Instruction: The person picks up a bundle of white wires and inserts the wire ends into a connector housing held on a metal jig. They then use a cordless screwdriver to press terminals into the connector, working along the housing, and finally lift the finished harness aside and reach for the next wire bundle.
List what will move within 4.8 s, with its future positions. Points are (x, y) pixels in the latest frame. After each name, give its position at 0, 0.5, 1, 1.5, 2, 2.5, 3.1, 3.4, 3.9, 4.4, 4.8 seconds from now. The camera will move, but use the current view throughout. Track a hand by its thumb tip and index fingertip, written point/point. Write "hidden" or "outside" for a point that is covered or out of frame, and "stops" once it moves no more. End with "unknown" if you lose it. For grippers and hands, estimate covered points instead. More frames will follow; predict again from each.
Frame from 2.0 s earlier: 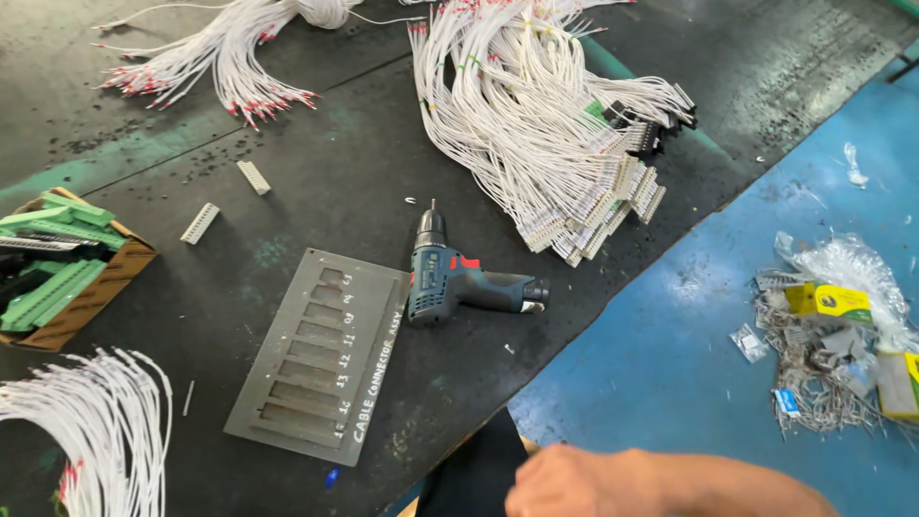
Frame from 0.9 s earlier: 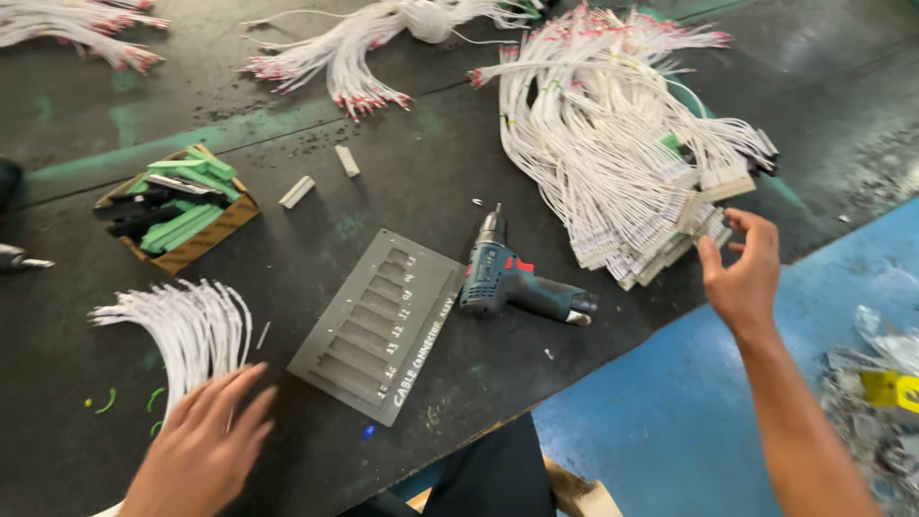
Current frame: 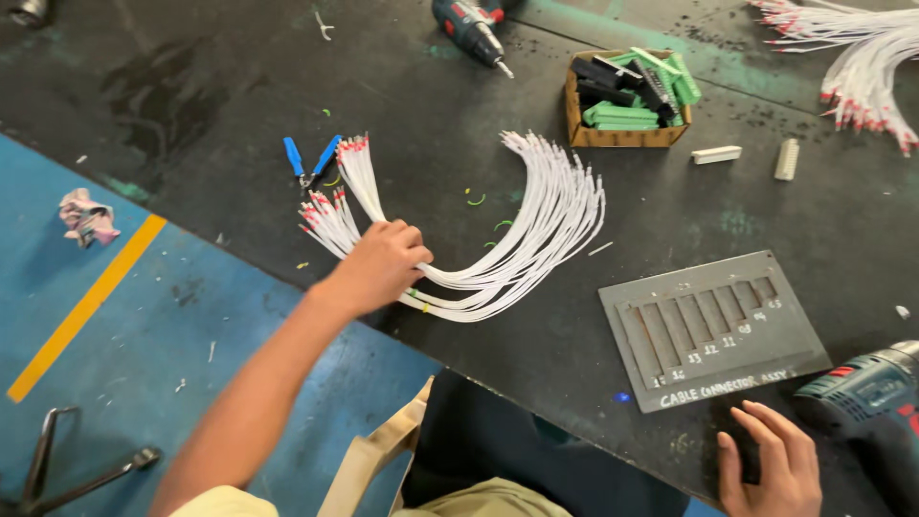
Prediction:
white wire bundle with red tips and green tie: (431, 273) (599, 415) (513, 306) (473, 281) (461, 262) (457, 246) (455, 241) (453, 235) (448, 242) (446, 240) (457, 238)
white connector housing: (787, 158) (787, 158) (787, 158) (787, 158) (787, 158) (787, 158) (795, 160) (764, 272) (711, 324) (703, 316) (703, 315)
left hand: (418, 273)/(425, 261) (539, 407)/(548, 392) (455, 270)/(474, 243) (679, 329)/(657, 318) (682, 282)/(687, 270) (670, 303)/(668, 290) (666, 299)/(663, 286) (659, 300)/(659, 289) (659, 303)/(661, 292) (660, 308)/(662, 293) (647, 338)/(673, 315)
right hand: (725, 430)/(740, 411) (713, 419)/(620, 366) (688, 344)/(650, 339) (604, 330)/(599, 316) (680, 356)/(675, 343) (791, 149)/(841, 154) (797, 160)/(808, 167) (773, 296)/(788, 301) (716, 355)/(728, 360) (705, 345)/(719, 350) (703, 343)/(715, 342)

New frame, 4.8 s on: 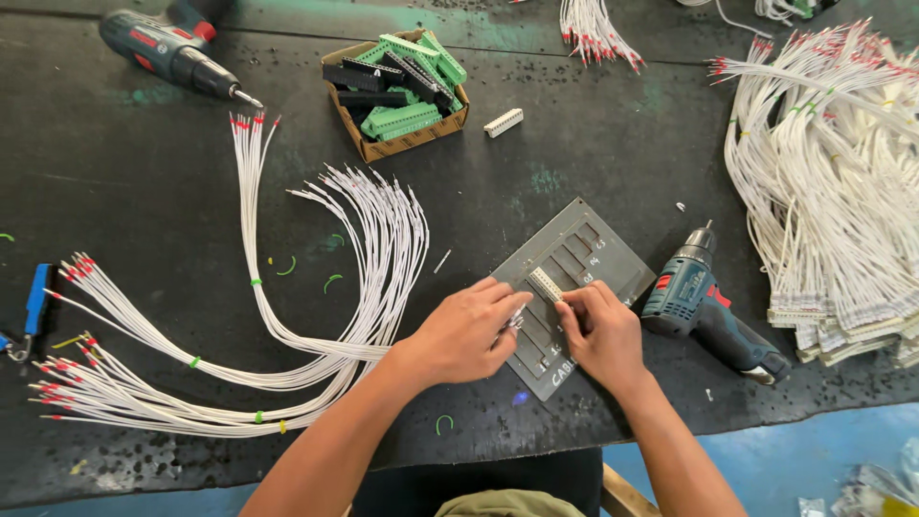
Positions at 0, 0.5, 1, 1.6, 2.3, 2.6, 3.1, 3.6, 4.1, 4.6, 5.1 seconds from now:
white wire bundle with red tips and green tie: (276, 329) (272, 333) (281, 324) (301, 319) (303, 320) (302, 320) (301, 320) (302, 319) (316, 325) (310, 329) (313, 321)
left hand: (512, 330)/(525, 296) (484, 347)/(449, 310) (477, 330)/(473, 319) (501, 311)/(492, 326) (500, 316)/(490, 316) (497, 316)/(491, 311) (496, 318)/(490, 313) (501, 324)/(489, 317) (523, 356)/(500, 348) (513, 347)/(504, 344) (510, 390)/(491, 376)
right hand: (558, 303)/(566, 297) (559, 305)/(564, 286) (563, 313)/(570, 289) (506, 305)/(493, 268) (512, 306)/(510, 295) (515, 308)/(513, 300) (519, 305)/(512, 302) (510, 306)/(512, 276) (543, 299)/(526, 310) (542, 336)/(527, 333) (654, 342)/(643, 330)

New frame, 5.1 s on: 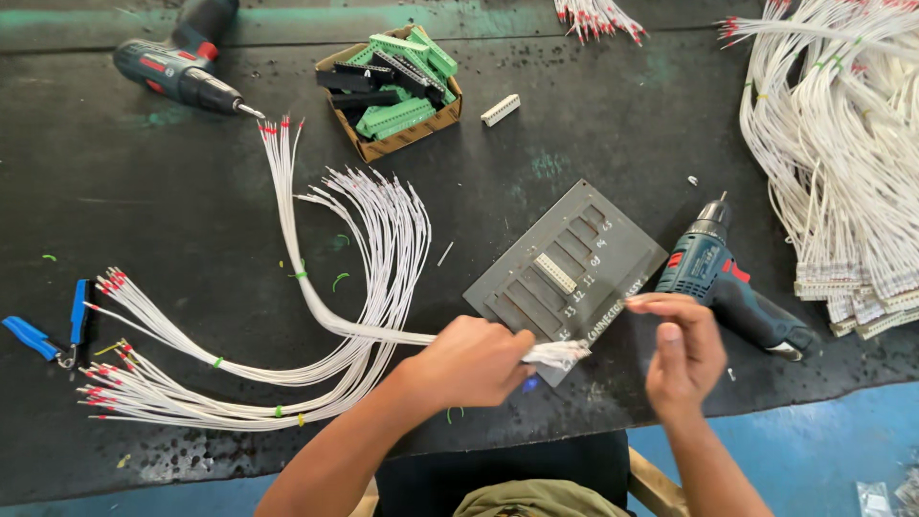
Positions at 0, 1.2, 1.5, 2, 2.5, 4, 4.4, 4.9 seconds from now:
white wire bundle with red tips and green tie: (326, 319) (308, 313) (307, 313) (317, 317) (315, 319) (321, 327) stops
left hand: (523, 378)/(504, 364) (516, 330)/(506, 322) (525, 314)/(523, 309) (526, 330)/(533, 326) (528, 320)/(528, 317) (529, 310)/(519, 312) stops
right hand: (667, 321)/(656, 309) (703, 306)/(708, 301) (705, 306)/(710, 301) (713, 306)/(715, 302) (705, 308)/(713, 302) (723, 307)/(742, 288) stops

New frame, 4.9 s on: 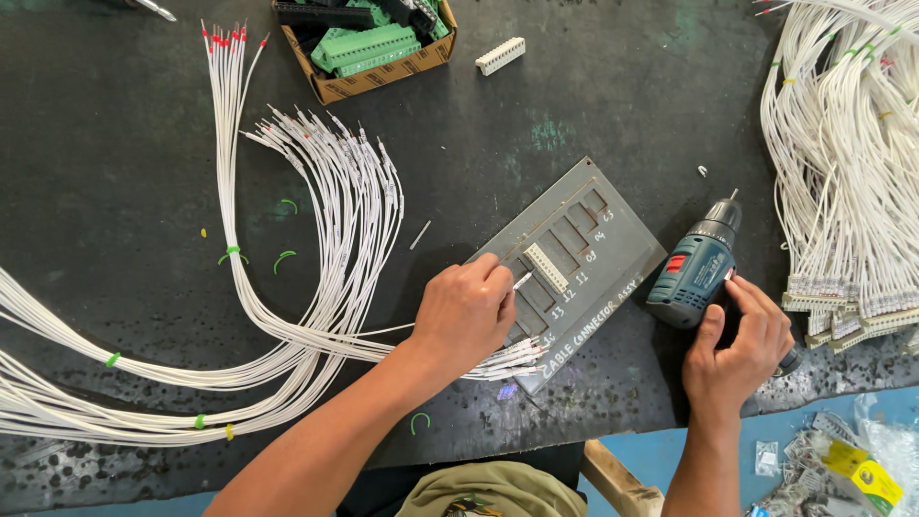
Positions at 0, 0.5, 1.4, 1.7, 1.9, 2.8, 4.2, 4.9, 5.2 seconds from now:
white wire bundle with red tips and green tie: (256, 310) (260, 309) (264, 306) (264, 308) (259, 306) (255, 305) (260, 306) (271, 303) (273, 301)
teal Bosch cordless screwdriver: (698, 273) (698, 274) (692, 305) (684, 297) (669, 289) (663, 274) (662, 318) stops
left hand: (505, 296)/(495, 298) (511, 292)/(502, 295) (513, 286)/(512, 281) (514, 285)/(513, 281) (513, 286)/(511, 284) (516, 306)/(513, 296) (513, 319)/(503, 319) (521, 317)/(516, 319) (524, 315)/(519, 317)
right hand: (713, 303)/(727, 288) (705, 320)/(744, 263) (661, 343)/(667, 317) (657, 342)/(659, 312) (654, 338)/(650, 304) (648, 322)/(632, 285) (633, 344)/(640, 322) stops

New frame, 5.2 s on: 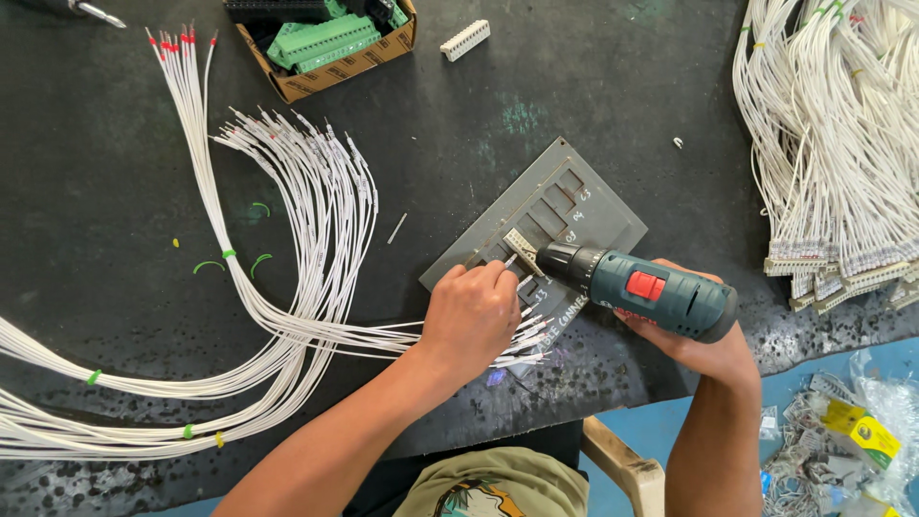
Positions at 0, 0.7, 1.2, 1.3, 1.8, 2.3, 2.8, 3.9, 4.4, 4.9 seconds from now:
white wire bundle with red tips and green tie: (254, 304) (266, 303) (273, 302) (272, 302) (270, 305) (269, 307) stops
teal Bosch cordless screwdriver: (649, 292) (643, 303) (674, 293) (682, 300) (676, 288) (653, 259) (652, 286) stops
right hand: (622, 318)/(628, 296) (614, 327)/(614, 296) (641, 324)/(650, 316) (647, 333)/(657, 325) (657, 335)/(656, 306) (644, 313)/(640, 279) (673, 330)/(634, 265) (665, 326)/(661, 282) (662, 327)/(633, 258) (666, 333)/(632, 262)

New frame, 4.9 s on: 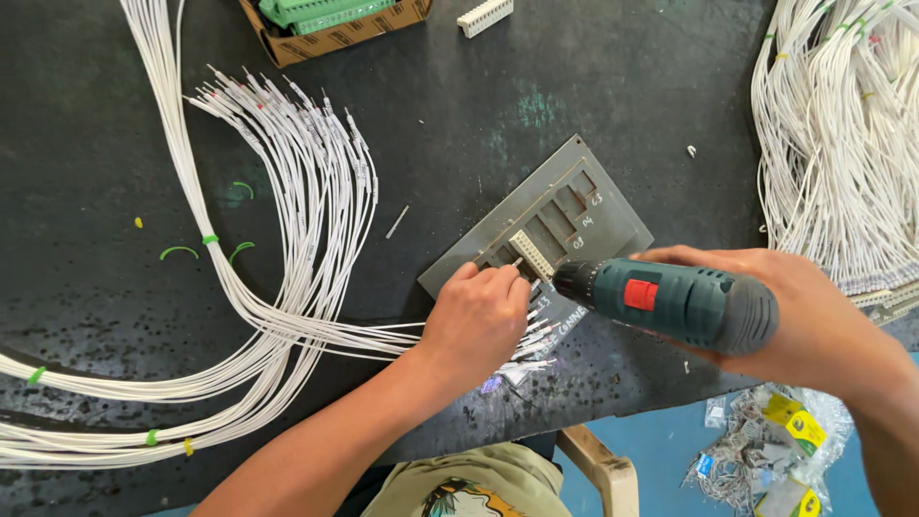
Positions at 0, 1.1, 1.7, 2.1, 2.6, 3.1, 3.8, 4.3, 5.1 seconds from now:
teal Bosch cordless screwdriver: (663, 300) (653, 293) (663, 294) (668, 299) (675, 305) (680, 307) (680, 311) stops
left hand: (512, 308)/(511, 309) (510, 311)/(509, 307) (510, 331)/(501, 329) (504, 301)/(499, 297) (480, 301)/(485, 298) (491, 289)/(485, 292) (485, 298)/(484, 299) (497, 296)/(489, 301) (501, 293)/(498, 289)
right hand: (666, 347)/(638, 272) (676, 339)/(667, 299) (636, 325)/(638, 300) (635, 328)/(644, 300) (639, 330)/(655, 296) (642, 333)/(659, 300) (640, 332)/(654, 304) (640, 333)/(652, 304) (641, 348)/(646, 326)

